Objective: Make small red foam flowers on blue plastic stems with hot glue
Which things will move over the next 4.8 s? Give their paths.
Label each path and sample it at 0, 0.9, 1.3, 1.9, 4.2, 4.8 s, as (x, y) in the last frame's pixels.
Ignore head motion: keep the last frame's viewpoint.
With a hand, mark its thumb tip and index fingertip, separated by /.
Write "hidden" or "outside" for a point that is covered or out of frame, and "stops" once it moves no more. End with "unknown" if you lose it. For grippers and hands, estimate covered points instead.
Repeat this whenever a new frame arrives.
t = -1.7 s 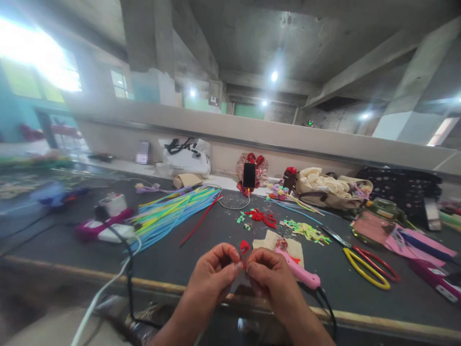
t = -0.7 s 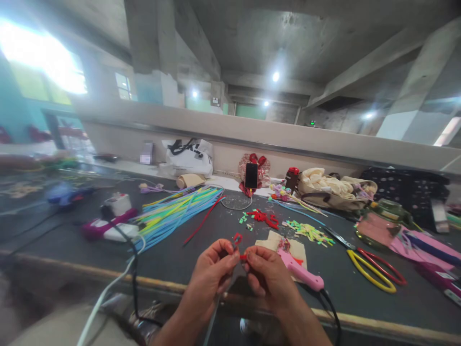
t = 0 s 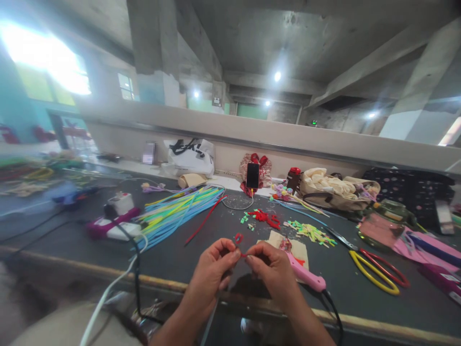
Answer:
blue stem with red flower: (238, 241) (228, 240) (232, 242) (275, 251) (227, 241) (228, 241)
pink hot glue gun: (301, 271) (291, 264) (290, 260) (313, 255) (273, 275) (276, 272)
beige cloth: (284, 250) (284, 250) (284, 250) (289, 251) (275, 259) (275, 259)
left hand: (239, 249)/(234, 251) (235, 247)/(234, 244) (240, 250)/(234, 253) (275, 255)/(275, 262) (232, 249)/(225, 255) (235, 248)/(226, 253)
right hand: (247, 257)/(246, 262) (305, 264)/(300, 257) (293, 271)/(290, 258) (312, 264)/(304, 253) (264, 261)/(256, 255) (258, 252)/(256, 250)

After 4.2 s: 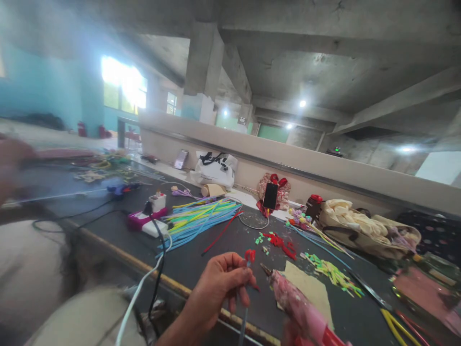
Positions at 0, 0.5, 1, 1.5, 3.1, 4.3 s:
blue stem with red flower: (249, 259) (250, 260) (249, 256) (252, 256) (241, 249) (251, 262)
pink hot glue gun: (301, 308) (304, 306) (292, 302) (291, 300) (329, 316) (322, 305)
left hand: (254, 269)/(246, 274) (257, 269)/(247, 273) (248, 265)/(242, 272) (249, 266)/(243, 274) (243, 256)/(237, 262) (254, 269)/(245, 274)
right hand: (287, 290)/(279, 282) (280, 280)/(278, 277) (267, 287)/(265, 277) (262, 271)/(259, 273) (317, 333)/(312, 304) (268, 282)/(263, 286)

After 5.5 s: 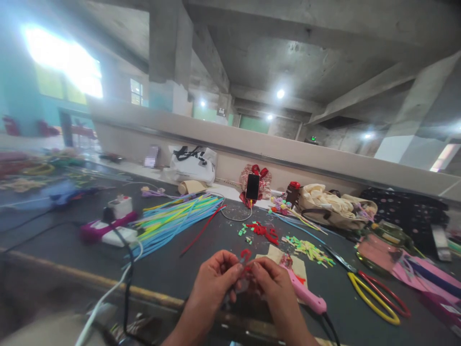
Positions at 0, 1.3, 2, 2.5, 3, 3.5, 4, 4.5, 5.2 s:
blue stem with red flower: (244, 258) (262, 282) (262, 285) (261, 282) (257, 271) (256, 272) (256, 273) (250, 268) (253, 276)
small red foam strip: (247, 269) (266, 281) (265, 283) (263, 281) hidden hidden hidden hidden hidden
left hand: (246, 265)/(238, 269) (254, 285)/(253, 293) (255, 287)/(255, 295) (254, 285)/(254, 293) (252, 271)/(247, 281) (252, 272)/(246, 286) (252, 273)/(247, 287) (250, 269)/(244, 280) (254, 281)/(253, 288)
right hand: (251, 265)/(247, 277) (272, 281)/(268, 287) (270, 280)/(270, 290) (268, 281)/(269, 289) (283, 267)/(270, 256) (262, 301)/(258, 259) (260, 300)/(254, 265) (266, 293)/(268, 245) (249, 290)/(246, 270)

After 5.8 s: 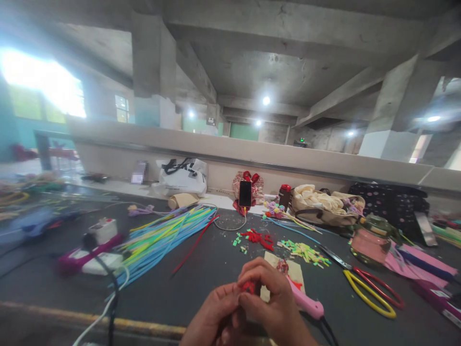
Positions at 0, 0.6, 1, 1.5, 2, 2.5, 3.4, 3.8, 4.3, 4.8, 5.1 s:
blue stem with red flower: (246, 287) (241, 279) (246, 283) (241, 278) (232, 266) (226, 263) (235, 278) (237, 280) (208, 260) (226, 266) (226, 267)
left hand: (247, 292)/(245, 309) (240, 284)/(232, 292) (243, 295)/(238, 296) (239, 284)/(234, 291) (234, 278)/(233, 265) (226, 275)/(228, 264) (240, 283)/(237, 296) (240, 283)/(238, 301) (215, 269)/(210, 272) (229, 274)/(226, 282) (231, 275)/(227, 284)
right hand: (241, 298)/(238, 292) (246, 299)/(243, 272) (240, 295)/(239, 277) (242, 297)/(243, 270) (247, 292)/(250, 302) (250, 302)/(253, 315) (238, 286)/(238, 286) (238, 287)/(236, 288) (291, 303)/(301, 333) (291, 268)/(284, 270) (274, 234)/(274, 232)

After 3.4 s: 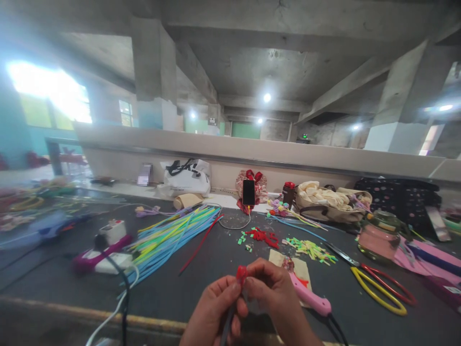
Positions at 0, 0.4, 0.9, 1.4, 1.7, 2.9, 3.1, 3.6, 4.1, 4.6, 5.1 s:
blue stem with red flower: (241, 275) (243, 277) (213, 258) (232, 264) (232, 265) (231, 263) (228, 261) (235, 259) (236, 264) stops
small red foam strip: hidden hidden hidden hidden hidden hidden (272, 227) (247, 275) (239, 282) (240, 279) (241, 283)
left hand: (246, 280)/(243, 293) (246, 281)/(244, 298) (221, 266)/(216, 270) (235, 271)/(232, 279) (237, 273)/(233, 281) (237, 271)/(233, 280) (235, 269)/(232, 281) (239, 266)/(235, 271) (239, 270)/(232, 274) (238, 271)/(232, 276) (240, 275)/(234, 281)
right hand: (244, 283)/(244, 283) (244, 284)/(242, 285) (298, 300)/(308, 329) (297, 265)/(289, 267) (279, 232)/(279, 230) (271, 229)/(271, 226) (269, 228)/(269, 226) (252, 280)/(255, 286) (244, 284)/(244, 291) stops

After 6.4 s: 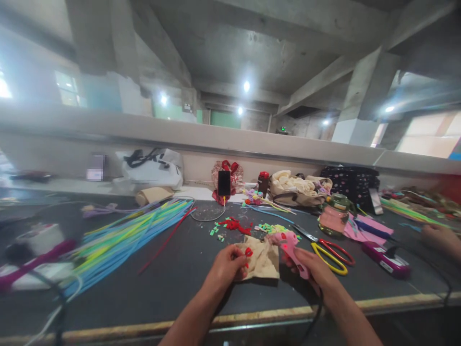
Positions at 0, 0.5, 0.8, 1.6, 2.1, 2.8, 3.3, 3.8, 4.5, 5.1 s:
blue stem with red flower: (248, 253) (238, 240) (211, 244) (195, 248) (195, 250) (195, 251) (196, 251) (185, 251) (209, 264) (222, 277)
pink hot glue gun: (290, 248) (303, 246) (269, 262) (223, 282) (226, 283) (229, 282) (227, 285) (237, 286) (254, 288) (254, 288)
small red foam strip: (247, 266) (240, 252) (213, 260) (204, 262) (197, 264) hidden hidden (189, 267) (211, 281) (223, 271)
beige cloth: (261, 259) (244, 263) stops
left hand: (251, 257)/(243, 260) (241, 246)/(235, 251) (212, 251)/(205, 257) (193, 256)/(188, 261) (194, 259)/(189, 264) (195, 260)/(191, 265) (195, 259)/(190, 266) (189, 259)/(182, 264) (209, 270)/(202, 278) (215, 284)/(214, 294)
right hand: (294, 250)/(286, 253) (308, 242)/(291, 245) (282, 267)/(258, 271) (213, 273)/(204, 272) (209, 272)/(203, 274) (214, 270)/(202, 272) (211, 282)/(204, 274) unknown

